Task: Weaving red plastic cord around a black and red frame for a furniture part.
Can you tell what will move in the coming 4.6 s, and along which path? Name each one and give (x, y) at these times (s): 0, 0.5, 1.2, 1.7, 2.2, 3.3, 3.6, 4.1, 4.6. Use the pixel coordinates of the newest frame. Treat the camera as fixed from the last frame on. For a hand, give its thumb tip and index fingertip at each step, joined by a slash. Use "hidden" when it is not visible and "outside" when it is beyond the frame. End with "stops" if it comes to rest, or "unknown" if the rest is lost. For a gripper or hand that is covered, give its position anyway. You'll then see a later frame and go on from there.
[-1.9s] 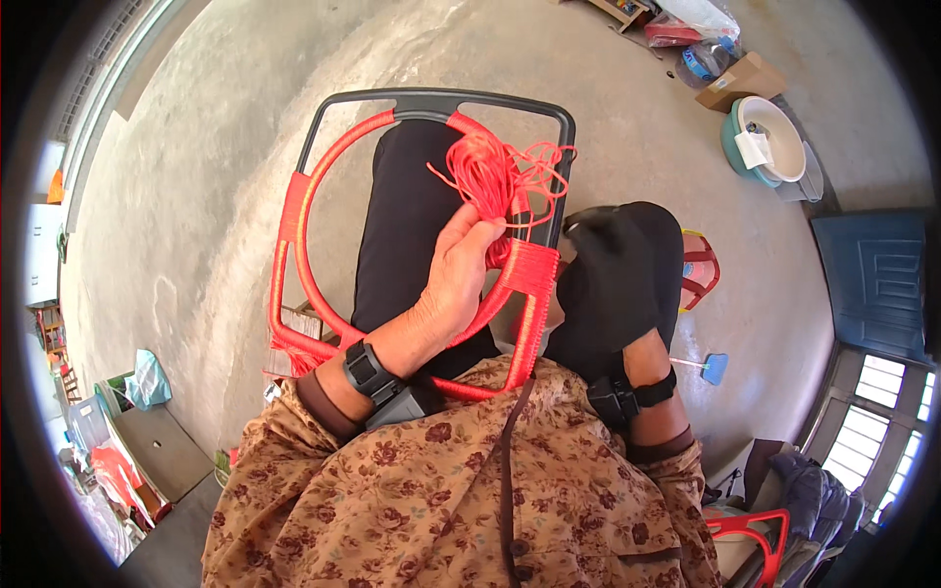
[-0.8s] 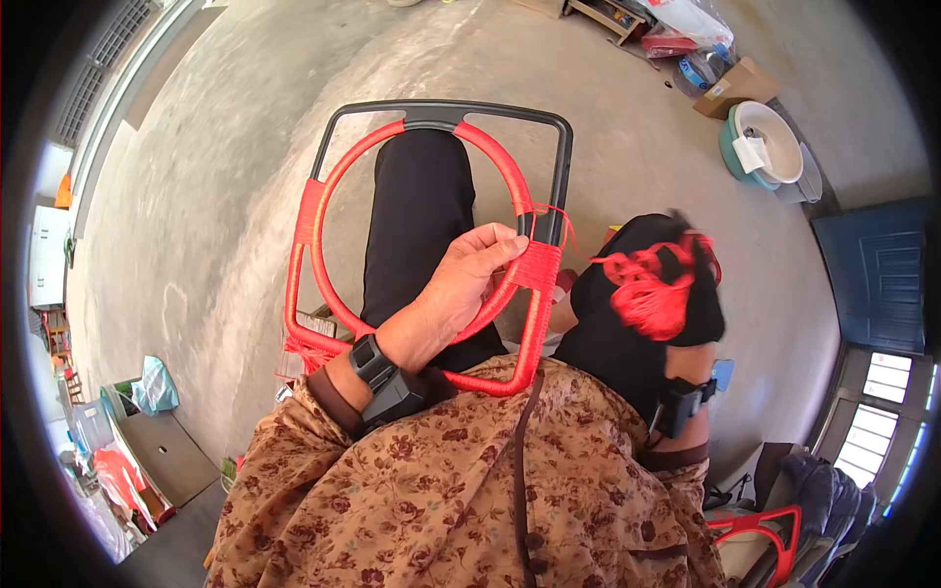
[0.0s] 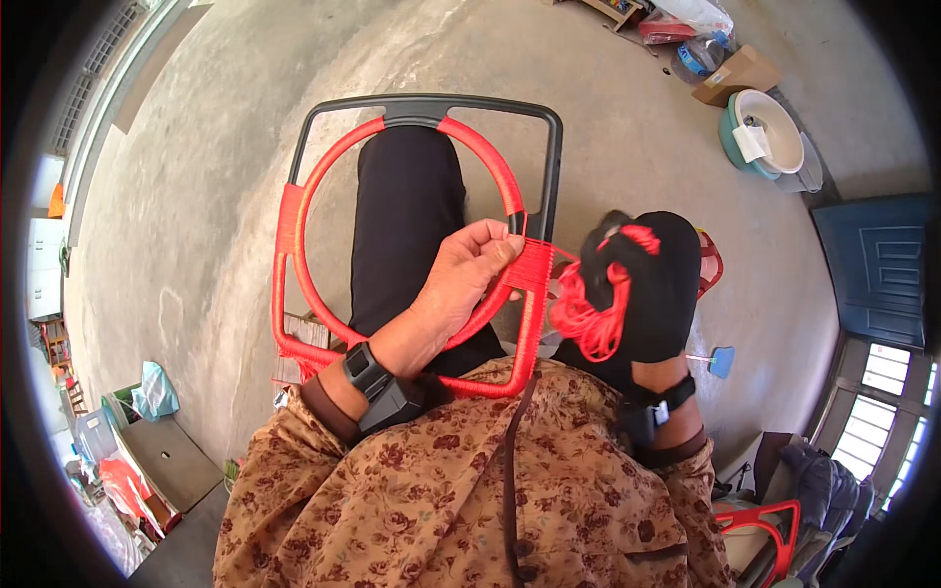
bundle of red plastic cord: (597, 301) (771, 322) (553, 279) (548, 221) (758, 277) (601, 264) (609, 181) (466, 176) (536, 206)
left hand: (514, 237)/(520, 244) (513, 246)/(527, 255) (496, 239)/(499, 228) (481, 236)/(477, 211) (491, 226)/(497, 226) (511, 232)/(518, 247) (506, 222)/(512, 210) (492, 233)/(502, 224) (490, 228)/(509, 232)
right hand: (616, 247)/(595, 249) (806, 326)/(791, 303) (538, 247)/(553, 193) (556, 232)/(563, 197) (786, 265)/(774, 258) (614, 211)/(601, 229) (605, 197)/(622, 163) (573, 244)/(568, 227) (569, 246)/(570, 221)

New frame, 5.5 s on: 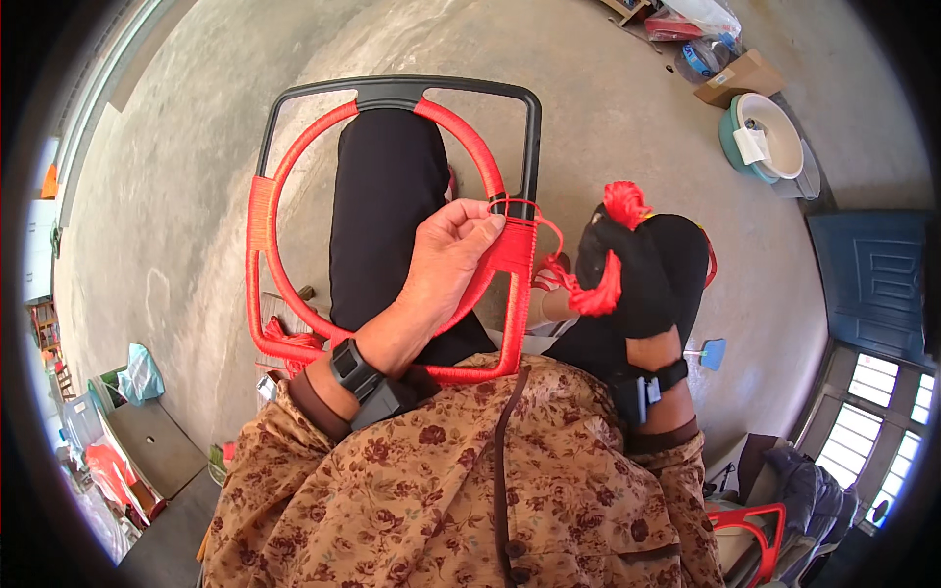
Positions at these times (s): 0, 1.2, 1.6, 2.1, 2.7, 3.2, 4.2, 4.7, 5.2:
bundle of red plastic cord: (610, 253) (773, 309) (546, 312) (511, 212) (744, 265) (585, 261) (568, 264) (632, 221) (494, 179)
left hand: (499, 216)/(501, 214) (520, 236)/(528, 235) (495, 226)/(509, 225) (492, 226)/(489, 197) (490, 204)/(490, 193) (476, 197)/(478, 178) (504, 225)/(512, 240) (495, 211)/(509, 214) (478, 222)/(491, 209)
right hand: (597, 220)/(582, 227) (801, 299)/(789, 280) (522, 288)/(521, 248) (508, 229)/(504, 187) (760, 246)/(755, 236) (588, 217)/(570, 220) (548, 234)/(551, 254) (632, 210)/(642, 196) (563, 215)/(556, 200)

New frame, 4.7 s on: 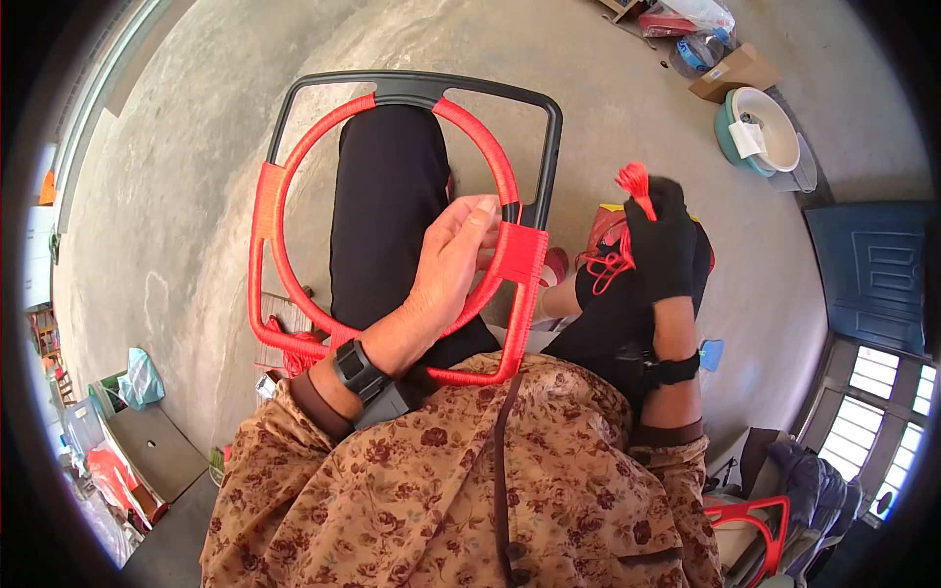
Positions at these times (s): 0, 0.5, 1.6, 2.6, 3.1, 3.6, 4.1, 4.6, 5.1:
bundle of red plastic cord: (629, 213) (491, 173) (625, 249) (768, 297) (542, 283) (529, 203) (710, 245) (592, 266) (593, 241)
left hand: (492, 204)/(506, 207) (475, 216)/(488, 203) (498, 211)/(502, 203) (518, 228)/(531, 232) (492, 219)/(505, 214) (476, 210)/(475, 183) (491, 204)/(496, 195) (487, 193)/(498, 194) (497, 200)/(523, 213)
right hand: (630, 202)/(639, 188) (560, 207)/(553, 193) (591, 225)/(579, 219) (796, 271)/(782, 257) (517, 234)/(523, 198) (537, 217)/(538, 184) (733, 224)/(725, 215) (595, 226)/(586, 231) (613, 189)/(604, 201)

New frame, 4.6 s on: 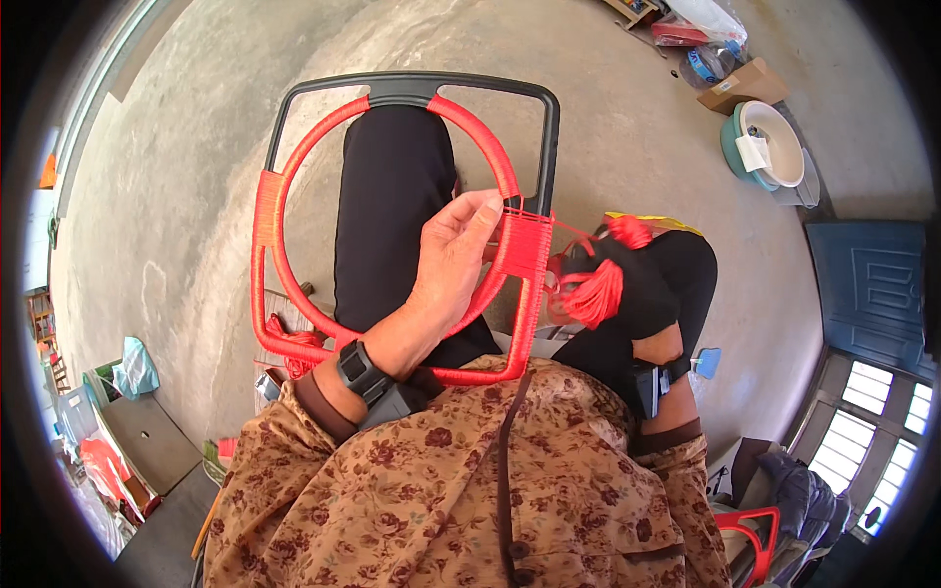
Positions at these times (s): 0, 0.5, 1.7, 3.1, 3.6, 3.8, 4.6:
bundle of red plastic cord: (600, 279) (602, 253) (474, 174) hidden hidden (603, 237) (589, 258)
left hand: (501, 203)/(511, 203) (510, 209)/(535, 223) (498, 219)/(508, 209) (509, 217)/(517, 214) (507, 216)/(514, 213) (496, 212)/(502, 209) (509, 217)/(510, 214)
right hand: (605, 240)/(595, 244) (624, 203)/(615, 214) (543, 260)/(530, 235) (499, 253)/(490, 255) (515, 239)/(506, 235) (621, 231)/(611, 210) (563, 229)/(559, 236)

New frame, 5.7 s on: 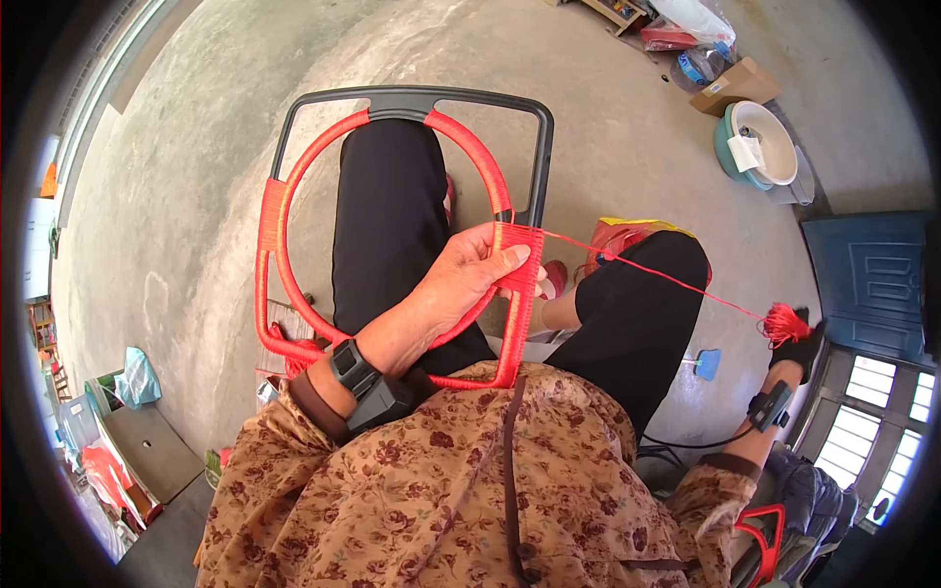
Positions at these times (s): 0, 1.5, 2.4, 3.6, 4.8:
bundle of red plastic cord: (784, 323) (572, 235) (551, 282) (577, 279) (558, 292)
left hand: (523, 244)/(534, 245) (498, 225)/(500, 217) (485, 215)/(490, 211) (494, 213)/(506, 226) (495, 225)/(501, 241)
right hand: (815, 314)/(798, 299) (596, 228)/(594, 213) (555, 249)/(538, 229) (573, 232)/(556, 236) (541, 230)/(541, 245)

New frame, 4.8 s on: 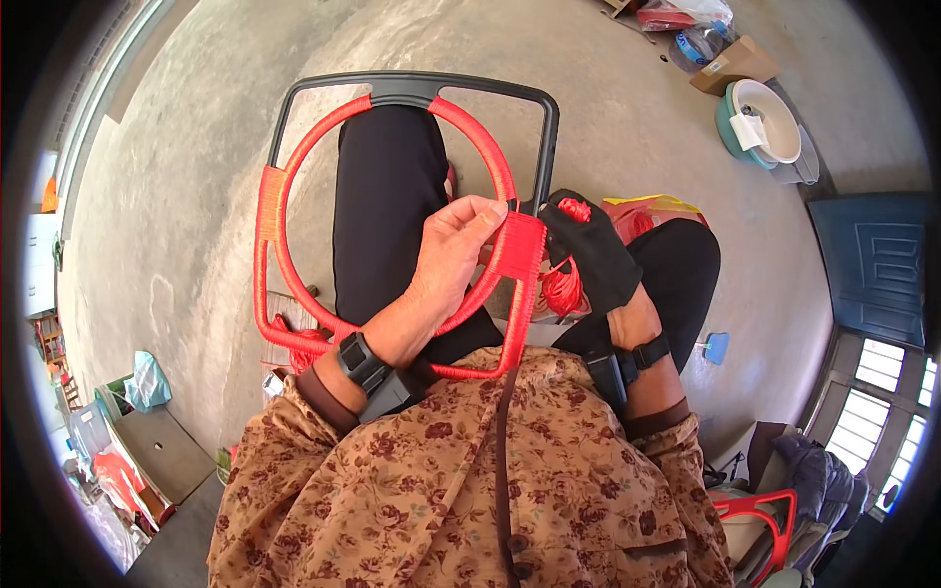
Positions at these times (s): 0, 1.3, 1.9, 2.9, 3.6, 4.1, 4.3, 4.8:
bundle of red plastic cord: (565, 272) (616, 238) (462, 147) (479, 170) (668, 193) (600, 255) (586, 262) (558, 251)
left hand: (499, 204)/(506, 220) (503, 199)/(508, 218) (469, 184)/(487, 180) (486, 195)/(498, 184) (474, 194)/(493, 193) (495, 203)/(499, 203) stops
right hand: (546, 209)/(546, 224) (620, 214)/(630, 193) (550, 202)/(554, 171) (538, 211)/(519, 206) (699, 226)/(681, 204) (607, 215)/(593, 201) (579, 236)/(573, 224) (547, 224)/(542, 216)

